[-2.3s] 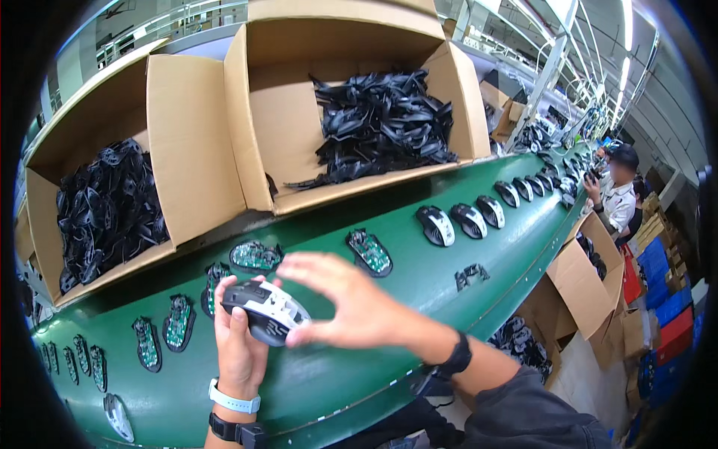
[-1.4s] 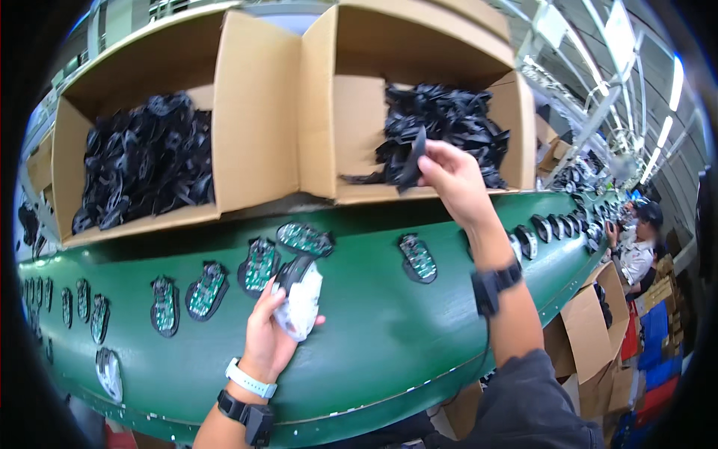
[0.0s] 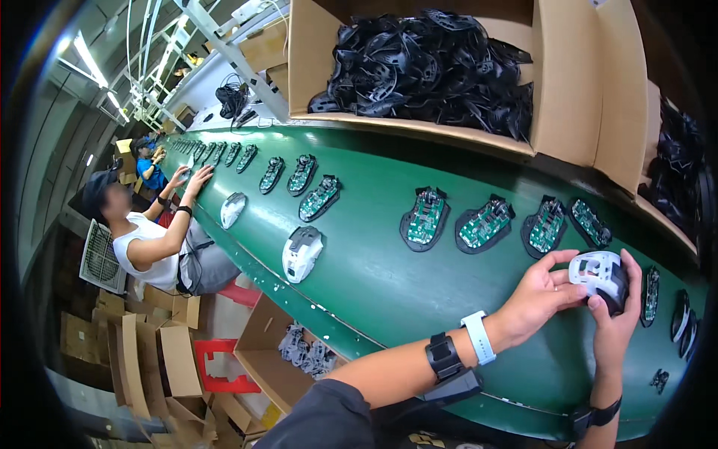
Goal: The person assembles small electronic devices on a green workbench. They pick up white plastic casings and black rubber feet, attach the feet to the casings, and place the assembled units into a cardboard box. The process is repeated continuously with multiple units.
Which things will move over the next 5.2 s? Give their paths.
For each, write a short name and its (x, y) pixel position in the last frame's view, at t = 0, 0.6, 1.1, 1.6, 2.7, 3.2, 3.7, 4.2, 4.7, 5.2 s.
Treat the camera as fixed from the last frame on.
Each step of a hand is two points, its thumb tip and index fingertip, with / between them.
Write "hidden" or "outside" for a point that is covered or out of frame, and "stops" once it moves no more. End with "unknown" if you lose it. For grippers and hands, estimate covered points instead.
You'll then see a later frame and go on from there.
white and black mouse shell: (599, 281) (596, 278) (576, 259) (670, 310) (662, 292) (671, 309) stops
white and black mouse shell: (302, 254) (302, 254) (302, 254) (302, 254) (302, 254) (302, 254) (302, 254) (302, 254) (344, 252) (551, 240)
mouse base with green circuit board: (590, 222) (590, 222) (590, 222) (590, 222) (590, 222) (635, 253) (635, 274) stops
bunch of small black plastic parts: (660, 381) (660, 381) (660, 381) (660, 381) (660, 381) (660, 381) (660, 380) (596, 396) (467, 390) (467, 390)
left hand: (582, 284)/(582, 259) (574, 274)/(579, 273) (565, 287)/(560, 276) (565, 343)/(567, 340) (575, 320)/(586, 309) (620, 279)/(628, 252) (491, 442)/(498, 440) (335, 338)/(326, 329) (360, 265)/(340, 225) (551, 279)/(540, 216)
right hand: (597, 296)/(623, 254) (600, 304)/(620, 262) (581, 290)/(605, 246) (653, 309)/(665, 288) (651, 295)/(660, 275) unknown

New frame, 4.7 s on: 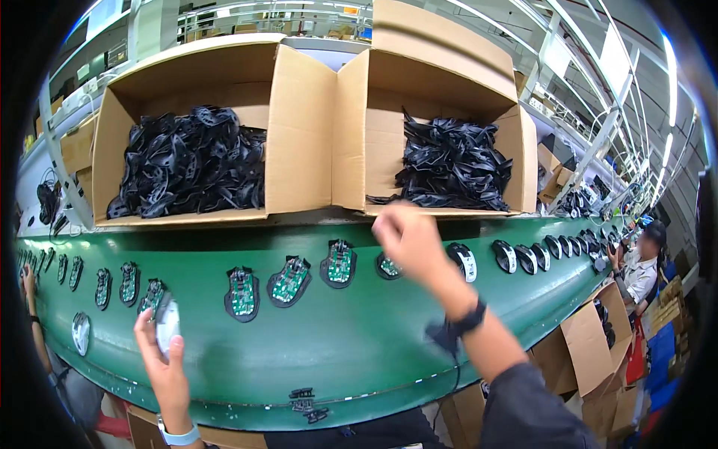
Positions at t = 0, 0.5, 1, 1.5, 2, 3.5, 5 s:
white and black mouse shell: (166, 326) (308, 269) (314, 277) (322, 282) (338, 281) (405, 247) hidden
black curved side panel: hidden (451, 146) (350, 275) (345, 278) (345, 304) hidden hidden
left hand: (180, 332)/(157, 305) (322, 295)/(299, 256) (337, 316)/(317, 266) (343, 326)/(325, 271) (331, 315)/(320, 271) (343, 328)/(343, 322) (207, 439)/(203, 439)
right hand: (388, 236)/(390, 226) (450, 150)/(450, 148) (353, 285)/(349, 250) (338, 298)/(348, 244) (341, 311)/(347, 247) (395, 255)/(397, 237) (476, 264)/(471, 249)

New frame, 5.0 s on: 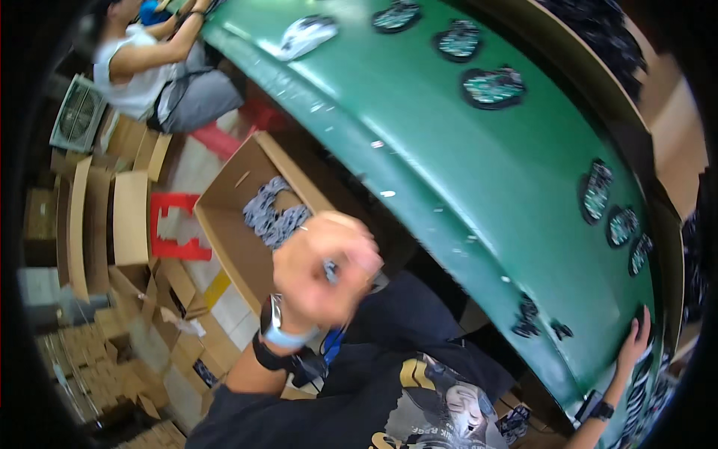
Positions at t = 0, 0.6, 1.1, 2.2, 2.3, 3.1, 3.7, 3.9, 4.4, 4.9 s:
white and black mouse shell: hidden hidden hidden (611, 200) (600, 191) (588, 148) (615, 199) (611, 216) (608, 227) (609, 215)
black curved side panel: hidden hidden hidden hidden hidden (637, 94) (639, 254) (625, 254) (615, 249) (613, 210)
left hand: (361, 264)/(357, 262) (325, 288)/(319, 285) (335, 279)/(317, 277) (610, 220)/(611, 167) (606, 212)/(605, 164) (581, 127)/(592, 121) (617, 227)/(619, 149) (612, 248)/(619, 175) (611, 259)/(617, 185) (616, 204)/(611, 170)
right hand: (639, 319)/(647, 304) (654, 313)/(661, 305) (654, 331)/(661, 318) (673, 271)/(681, 267) (672, 243)/(678, 237) (637, 87)/(630, 93) (642, 248)/(651, 239) (622, 259)/(626, 242) (623, 237)/(629, 223) (607, 225)/(599, 199)

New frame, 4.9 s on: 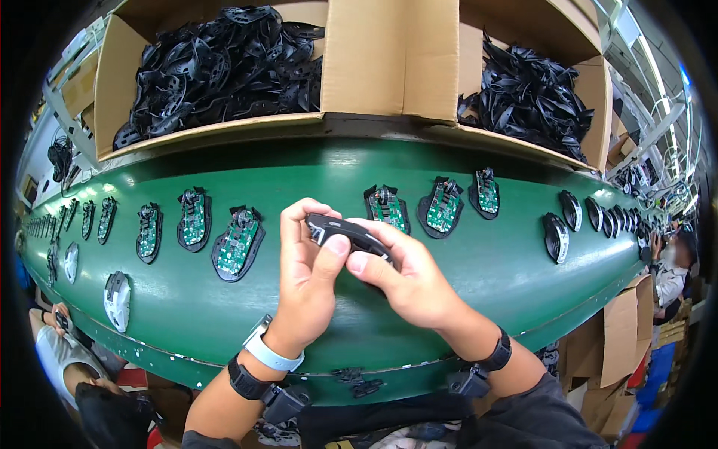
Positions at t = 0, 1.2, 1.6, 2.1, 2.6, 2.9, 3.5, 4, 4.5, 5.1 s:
white and black mouse shell: (350, 244) (347, 244) (347, 253) (359, 259) (375, 288) (391, 227) (395, 245) (502, 257) (546, 262) (539, 243)
black curved side panel: (352, 233) (319, 246) hidden hidden hidden hidden hidden hidden hidden hidden
black curved side panel: hidden (463, 112) (448, 220) (394, 244) (401, 297) (390, 264) (377, 282) hidden hidden hidden
left hand: (337, 237)/(318, 203) (340, 234)/(333, 191) (329, 230)/(338, 197) (346, 244)/(353, 201) (377, 292)/(362, 238) (356, 270)/(349, 231) (337, 280)/(324, 224) (376, 301)/(376, 289) (369, 287)/(365, 281) (362, 284)/(356, 280)
right hand: (345, 264)/(344, 227) (470, 105)/(465, 98) (457, 218)/(444, 194) (402, 266)/(389, 198) (395, 317)/(370, 222) (396, 274)/(419, 184) (393, 295)/(408, 200) (450, 214)/(452, 183) (544, 269)/(542, 245) (534, 244)/(534, 228)

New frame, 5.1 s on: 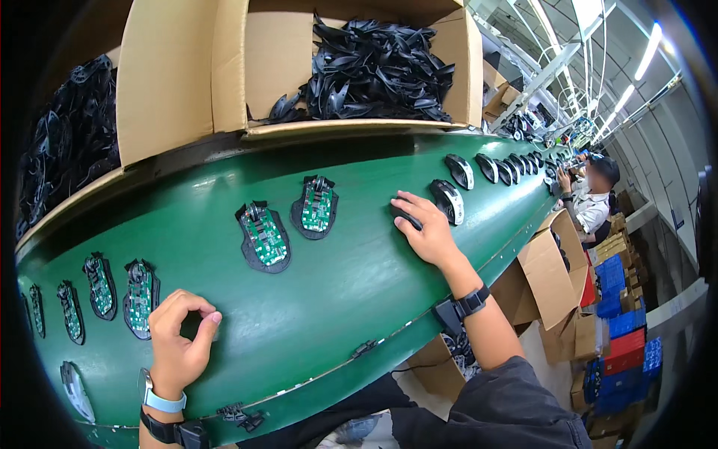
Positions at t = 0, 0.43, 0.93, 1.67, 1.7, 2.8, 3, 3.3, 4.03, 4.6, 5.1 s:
white and black mouse shell: (406, 216) (433, 214) stops
white and black mouse shell: hidden hidden hidden hidden hidden hidden (166, 427) (228, 262) (217, 261) (208, 287) (219, 308)
black curved side panel: hidden hidden hidden hidden hidden hidden hidden hidden (303, 61) (260, 253) (251, 324)
small black plastic strip: (362, 349) (362, 349) (311, 370) hidden hidden (303, 389) stops
left hand: (213, 315)/(205, 314) (203, 309)/(196, 307) (147, 416)/(142, 423) (255, 437)/(243, 433) (255, 436)/(240, 431) unknown
right hand: (399, 219)/(395, 202) (374, 341)/(368, 320) (301, 388)/(294, 377) (416, 260)/(390, 244) (421, 260)/(394, 245) (331, 333)/(335, 339) (311, 327)/(311, 324) (354, 82)/(345, 78) (305, 70)/(308, 63) (291, 273)/(276, 255) (261, 338)/(241, 313)

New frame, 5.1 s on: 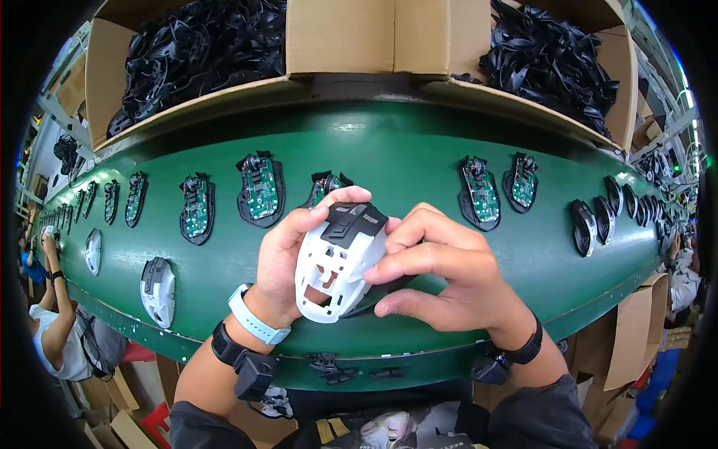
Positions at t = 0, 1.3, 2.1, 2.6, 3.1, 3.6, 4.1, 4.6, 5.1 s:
white and black mouse shell: (340, 262) (382, 221) (240, 205) (234, 176) (234, 198) (268, 208) (258, 212) (256, 225) (260, 230)
black curved side panel: (376, 294) (385, 262) (261, 217) hidden hidden hidden hidden hidden hidden
black curved side panel: hidden hidden hidden (231, 38) (280, 202) (312, 205) (304, 221) (267, 250) (261, 253)
left hand: (314, 204)/(364, 190) (330, 253)/(335, 226) (205, 178)/(257, 162) (221, 169)/(234, 165) (271, 242)/(220, 140) (292, 235)/(248, 155) (268, 214)/(233, 158) (238, 238)/(232, 201) (215, 221)/(251, 172)
right hand: (379, 313)/(372, 279) (374, 284)/(418, 165) (231, 229)/(166, 158) (246, 40)/(237, 23) (291, 219)/(287, 183) (313, 206)/(314, 184) (297, 212)/(307, 189) (245, 276)/(262, 197) (252, 268)/(231, 213)

